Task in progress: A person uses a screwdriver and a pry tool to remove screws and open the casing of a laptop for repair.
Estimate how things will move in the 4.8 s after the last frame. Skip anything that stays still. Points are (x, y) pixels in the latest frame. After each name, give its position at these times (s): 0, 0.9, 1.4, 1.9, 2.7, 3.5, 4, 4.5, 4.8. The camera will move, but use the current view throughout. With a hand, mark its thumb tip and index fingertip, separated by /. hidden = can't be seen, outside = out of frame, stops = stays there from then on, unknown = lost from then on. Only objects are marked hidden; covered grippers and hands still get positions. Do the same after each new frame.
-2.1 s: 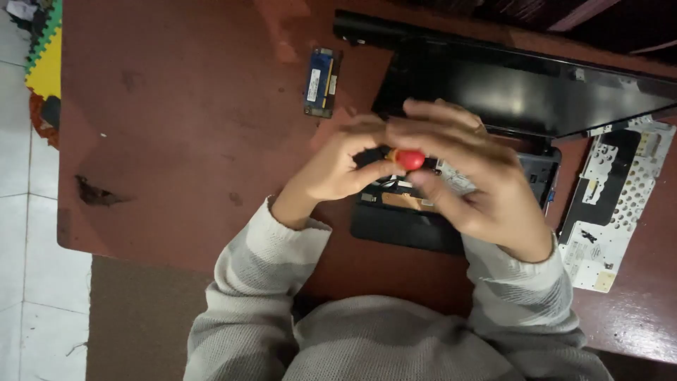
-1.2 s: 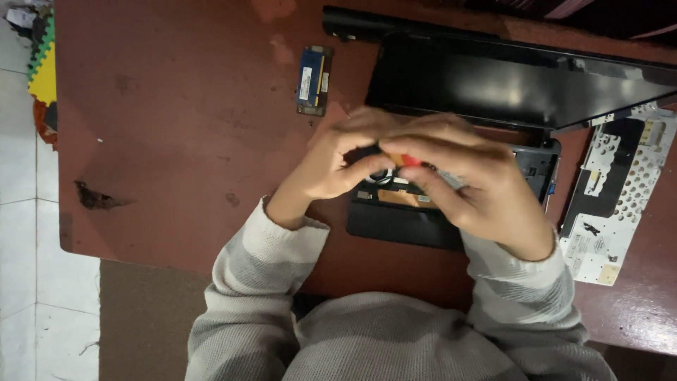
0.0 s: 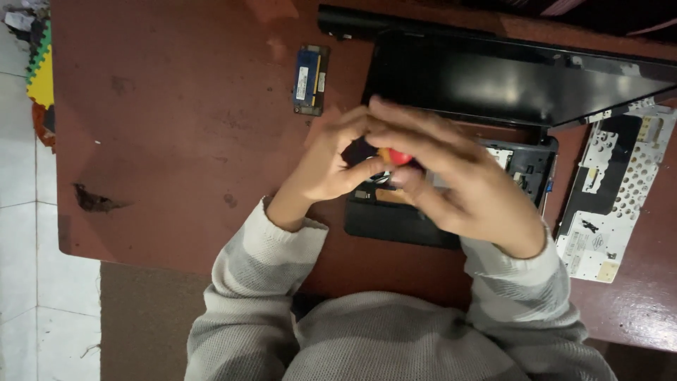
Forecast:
yellow screwdriver with red cap: (391, 157) (388, 164) (394, 168) (395, 167) (395, 169) (395, 166) (398, 171) (438, 194) (492, 278)
left hand: (392, 162)/(392, 139) (393, 168)/(393, 141) (389, 169)/(392, 157) (392, 168)/(392, 162) (389, 170)/(393, 162) (392, 167)/(396, 156) (393, 170)/(394, 156) (444, 206)/(444, 176) (513, 274)/(515, 252)
right hand: (392, 176)/(371, 133) (395, 167)/(372, 149) (407, 173)/(375, 160) (406, 174)/(379, 155) (405, 178)/(380, 159) (405, 172)/(381, 149) (410, 177)/(382, 158) (464, 144)/(420, 134) (492, 202)/(466, 212)

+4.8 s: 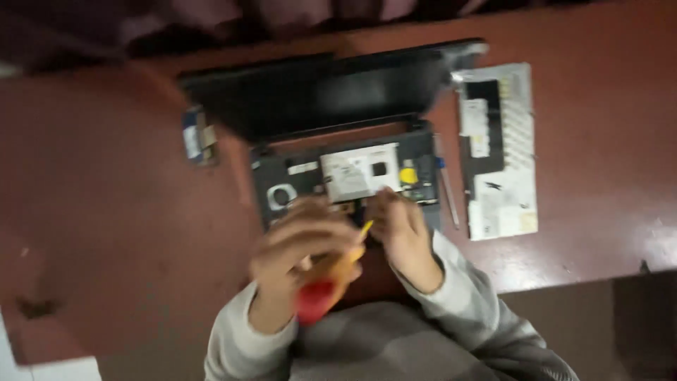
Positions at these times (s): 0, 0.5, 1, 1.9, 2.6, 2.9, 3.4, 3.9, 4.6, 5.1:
yellow screwdriver with red cap: (335, 275) (360, 206) (371, 224) (286, 250) (270, 240) (268, 243) (264, 243) (215, 245) (228, 249) (236, 252)
left hand: (348, 266)/(355, 245) (380, 208)/(372, 189) (388, 228)/(385, 211) (276, 277)/(250, 217) (272, 272)/(248, 223) (270, 269)/(247, 223) (267, 269)/(246, 224) (261, 262)/(245, 225) (238, 252)/(237, 224) (249, 248)/(246, 232)
right hand: (390, 194)/(375, 210) (510, 182)/(505, 199) (563, 211)/(551, 203) (307, 274)/(292, 265) (284, 258)/(278, 255) (283, 261)/(272, 257) (279, 264)/(263, 258) (221, 268)/(215, 244) (227, 257)/(192, 248) (222, 283)/(192, 260)

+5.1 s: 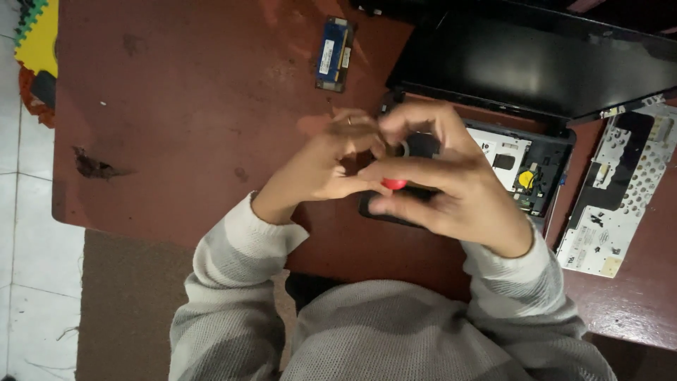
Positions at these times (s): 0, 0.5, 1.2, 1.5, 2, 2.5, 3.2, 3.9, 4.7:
yellow screwdriver with red cap: (391, 184) (388, 180) (393, 182) (390, 184) (375, 172) (373, 163) (451, 174) (470, 163) outside
left hand: (393, 186)/(389, 168) (393, 189)/(401, 164) (383, 180)/(390, 169) (389, 186)/(386, 161) (387, 180)/(384, 167) (375, 175)/(373, 161) (446, 188)/(447, 170) (473, 181)/(467, 164) (476, 248)/(469, 188)
right hand: (377, 210)/(366, 174) (391, 193)/(371, 165) (390, 193)/(373, 178) (388, 196)/(373, 175) (426, 153)/(415, 138) (379, 170)/(375, 178) (633, 263)/(630, 255) (599, 245)/(613, 250) outside

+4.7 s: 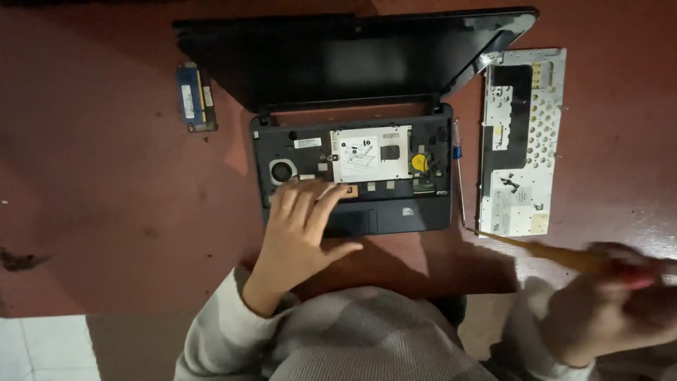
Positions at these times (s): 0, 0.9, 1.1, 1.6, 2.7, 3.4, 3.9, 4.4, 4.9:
yellow screwdriver with red cap: (566, 257) (452, 187) stops
thin screwdriver with clear blue handle: (458, 164) (458, 164) (462, 137) (547, 170) (501, 160) (496, 163) (477, 213) (458, 278) (428, 292)
left hand: (366, 247)/(349, 190) (342, 235)/(324, 198) (342, 234)/(323, 197) (341, 233)/(322, 199) (343, 230)/(322, 199) (345, 234)/(321, 199) (346, 233)/(325, 197) (353, 225)/(326, 197) (287, 242)/(293, 197)
right hand: (634, 263)/(615, 260) (466, 149)/(470, 136) (458, 145)/(471, 130) (561, 194)/(589, 197) (519, 164)/(519, 170) (511, 169)/(510, 176) (488, 223)/(490, 238) (469, 281)/(469, 301) (430, 302)/(437, 304)

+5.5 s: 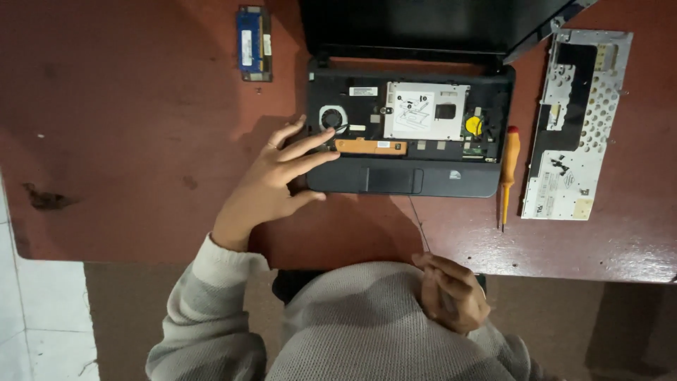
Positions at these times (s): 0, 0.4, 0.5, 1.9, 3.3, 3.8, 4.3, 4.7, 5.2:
yellow screwdriver with red cap: (509, 170) (509, 170) (509, 170) (509, 170) (509, 170) (509, 170) (509, 170) (509, 170) (559, 173)
thin screwdriver with clear blue handle: (428, 251) (403, 251) (391, 248) (518, 144) stops
black laptop palmrest cover: (406, 145) (406, 145) (406, 145) (402, 144) (478, 151) (495, 207) (390, 143) (403, 152) (405, 151)
left hand: (327, 196)/(337, 155) (327, 195)/(338, 155) (328, 195)/(338, 155) (326, 196)/(337, 153) (348, 233)/(356, 178) (371, 255)/(375, 191) (318, 202)/(290, 148) (356, 211)/(345, 153) (342, 204)/(339, 172)
right hand: (429, 269)/(434, 276) (457, 293)/(450, 290) (419, 277)/(405, 268) (460, 215)/(477, 158) (590, 217)/(568, 158) (446, 260)/(514, 169) (359, 197)/(365, 153) (507, 174)/(518, 143) (540, 187)/(629, 141)

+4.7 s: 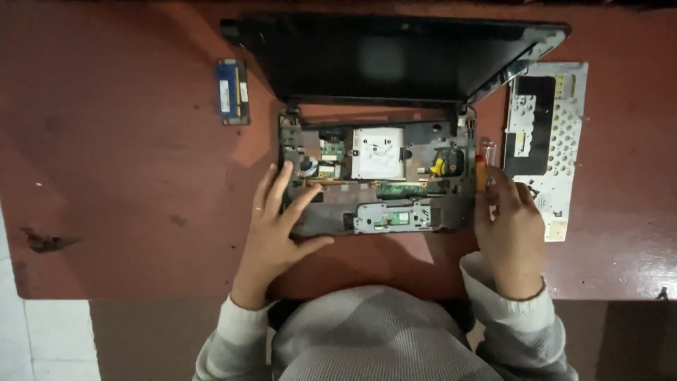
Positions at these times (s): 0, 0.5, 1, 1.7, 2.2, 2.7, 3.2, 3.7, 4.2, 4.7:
yellow screwdriver with red cap: (481, 185) (526, 199) (482, 221) (476, 221) (472, 219) (472, 220) (464, 214) (454, 208) (448, 216) (443, 217)
left hand: (336, 239)/(320, 186) (322, 234)/(316, 204) (365, 244)/(345, 170) (370, 227)/(349, 170) (368, 227)/(348, 169) (368, 227)/(348, 169) (368, 226)/(348, 169) (366, 227)/(346, 170) (408, 227)/(415, 193) (450, 227)/(447, 203)
right hand: (482, 196)/(489, 167) (509, 211)/(581, 169) (472, 223)/(513, 229) (464, 222)/(497, 229) (462, 220)/(493, 228) (464, 224)/(496, 229) (445, 210)/(482, 216) (449, 226)/(451, 220) (461, 232)/(457, 234) (437, 246)/(447, 207)

